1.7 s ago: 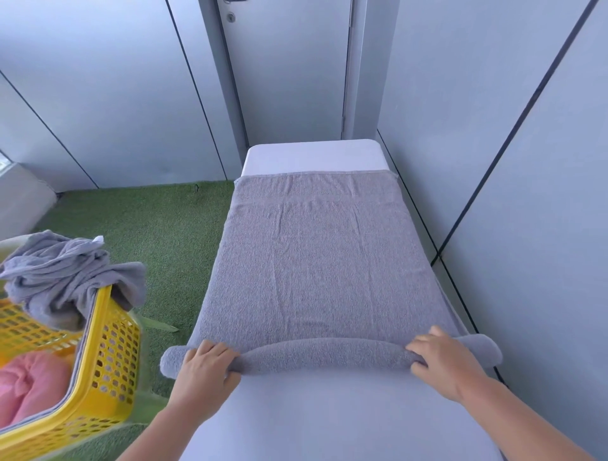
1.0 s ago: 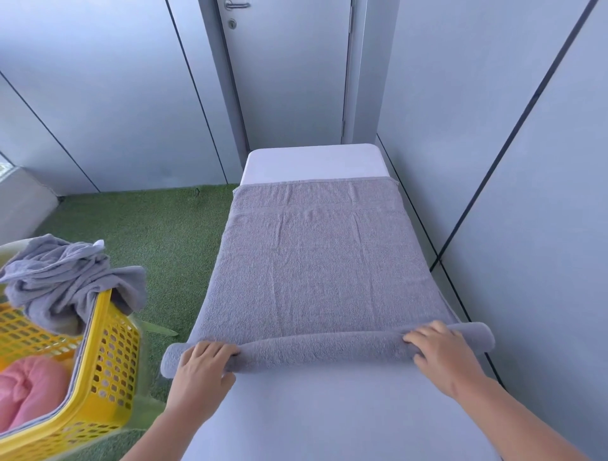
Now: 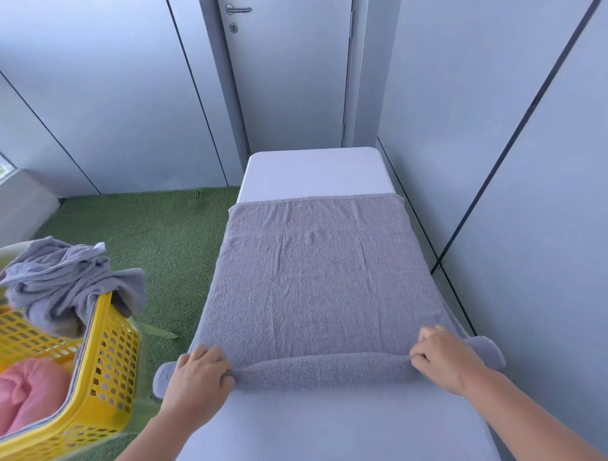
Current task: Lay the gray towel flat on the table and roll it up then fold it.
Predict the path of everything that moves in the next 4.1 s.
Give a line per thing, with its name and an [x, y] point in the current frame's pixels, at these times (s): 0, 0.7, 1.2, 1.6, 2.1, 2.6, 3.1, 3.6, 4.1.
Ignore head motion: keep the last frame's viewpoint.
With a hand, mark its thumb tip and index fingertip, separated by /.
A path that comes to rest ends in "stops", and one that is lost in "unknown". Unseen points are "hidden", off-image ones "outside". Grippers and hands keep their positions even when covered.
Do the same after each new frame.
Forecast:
gray towel: [323, 299] [324, 300] [324, 296] [324, 302] [324, 304] [324, 300] [325, 311] [326, 316] [327, 308]
left hand: [224, 380]/[222, 388] [223, 380]/[222, 380] [224, 387]/[228, 368] [219, 375]/[226, 370] [225, 383]/[226, 377] [229, 388]/[234, 363] [218, 371]/[230, 356] [224, 384]/[227, 377] [234, 384]/[236, 353]
right hand: [418, 354]/[434, 368] [417, 353]/[427, 362] [428, 365]/[416, 356] [425, 347]/[416, 351] [419, 353]/[435, 360] [422, 365]/[407, 343] [426, 354]/[409, 350] [424, 357]/[434, 364] [425, 371]/[411, 350]

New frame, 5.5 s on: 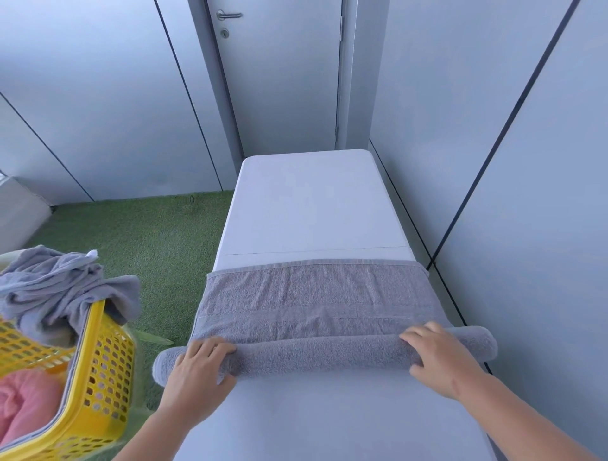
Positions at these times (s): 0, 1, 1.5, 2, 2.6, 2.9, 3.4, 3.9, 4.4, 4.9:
gray towel: [321, 323] [323, 333] [324, 332] [324, 341] [322, 351] [323, 340] [322, 355] [322, 352] [327, 342] [325, 343]
left hand: [229, 379]/[233, 358] [230, 373]/[228, 364] [228, 376]/[234, 348] [223, 361]/[228, 350] [223, 368]/[221, 369] [233, 360]/[232, 349] [222, 366]/[226, 356] [233, 372]/[233, 357] [282, 355]/[273, 321] [290, 370]/[304, 330]
right hand: [417, 364]/[403, 345] [415, 353]/[420, 356] [419, 366]/[405, 340] [423, 346]/[408, 338] [416, 350]/[419, 357] [414, 362]/[403, 341] [419, 350]/[412, 351] [407, 355]/[406, 352] [371, 363]/[376, 323] [352, 364]/[344, 331]

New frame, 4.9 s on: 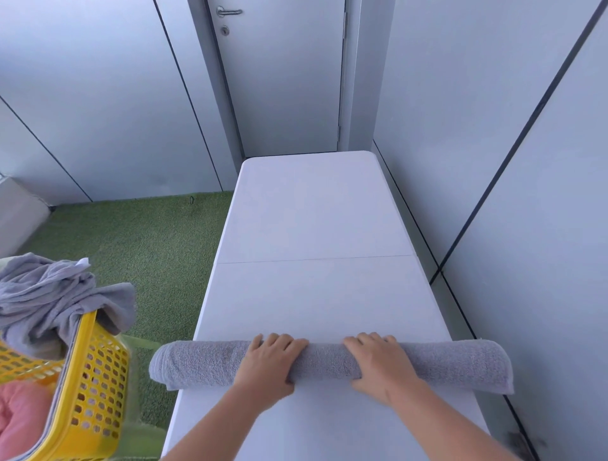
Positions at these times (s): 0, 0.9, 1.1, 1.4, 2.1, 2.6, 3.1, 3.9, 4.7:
gray towel: [328, 362] [321, 314] [320, 296] [328, 341] [335, 394] [308, 336] [107, 428] outside outside
left hand: [290, 392]/[305, 347] [250, 363]/[240, 330] [302, 363]/[276, 333] [308, 344]/[330, 360] [310, 448]/[315, 347] [270, 391]/[276, 310] outside/[14, 423] outside outside
right hand: [357, 386]/[348, 349] [397, 356]/[414, 342] [354, 359]/[380, 340] [309, 402]/[357, 328] [371, 438]/[350, 343] [353, 350]/[326, 290] [146, 455]/[111, 369] outside outside

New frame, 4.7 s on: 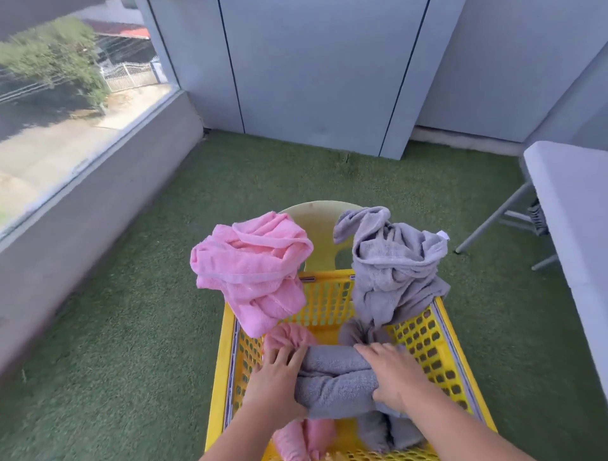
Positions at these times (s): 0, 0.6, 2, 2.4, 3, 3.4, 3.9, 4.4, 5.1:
gray towel: [336, 380] [327, 336] [354, 338] stops
gray towel with white tag: [394, 266] [394, 266] [387, 269] [384, 271] [465, 231] outside outside outside outside
left hand: [306, 408]/[304, 341] [304, 367]/[299, 313] [374, 281]/[371, 214] [412, 278]/[397, 230] [508, 246]/[507, 184] outside unknown
right hand: [375, 389]/[356, 339] [365, 351]/[350, 310] [422, 287]/[435, 222] [412, 270]/[404, 243] [502, 229]/[512, 198] outside unknown

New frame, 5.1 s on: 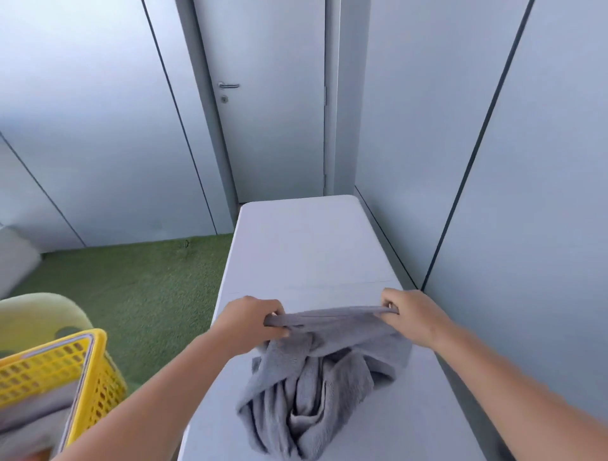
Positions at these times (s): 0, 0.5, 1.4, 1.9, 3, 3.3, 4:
gray towel with white tag: [318, 375] [325, 353] [314, 378] [324, 371] [305, 187] [298, 256] [319, 381]
left hand: [288, 331]/[273, 324] [263, 322]/[260, 315] [216, 326]/[195, 334] [303, 405]/[307, 397] [157, 219]/[173, 209] [139, 325]/[160, 303] outside
right hand: [379, 313]/[394, 316] [410, 288]/[409, 294] [442, 313]/[432, 318] [332, 399]/[334, 386] [442, 201]/[431, 202] [475, 308]/[452, 292] outside

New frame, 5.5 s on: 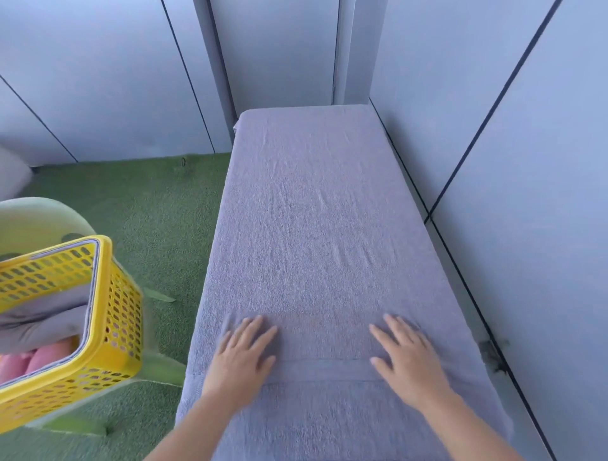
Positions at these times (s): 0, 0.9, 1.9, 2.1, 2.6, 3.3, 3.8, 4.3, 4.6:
gray towel with white tag: [323, 247] [322, 227] [328, 257] [320, 267] [321, 272] [333, 263] [333, 258] [321, 247] [326, 247]
left hand: [273, 356]/[272, 324] [243, 272]/[229, 252] [249, 396]/[249, 361] [229, 409]/[228, 376] outside/[222, 460] [166, 444]/[169, 417] [188, 450]/[194, 452] [195, 407]/[202, 400] [184, 416]/[192, 408]
right hand: [376, 358]/[376, 327] [394, 273]/[405, 251] [421, 378]/[417, 346] [433, 400]/[439, 368] outside/[448, 438] [515, 431]/[505, 413] [503, 414]/[505, 425] [487, 411]/[470, 384] [484, 401]/[483, 406]

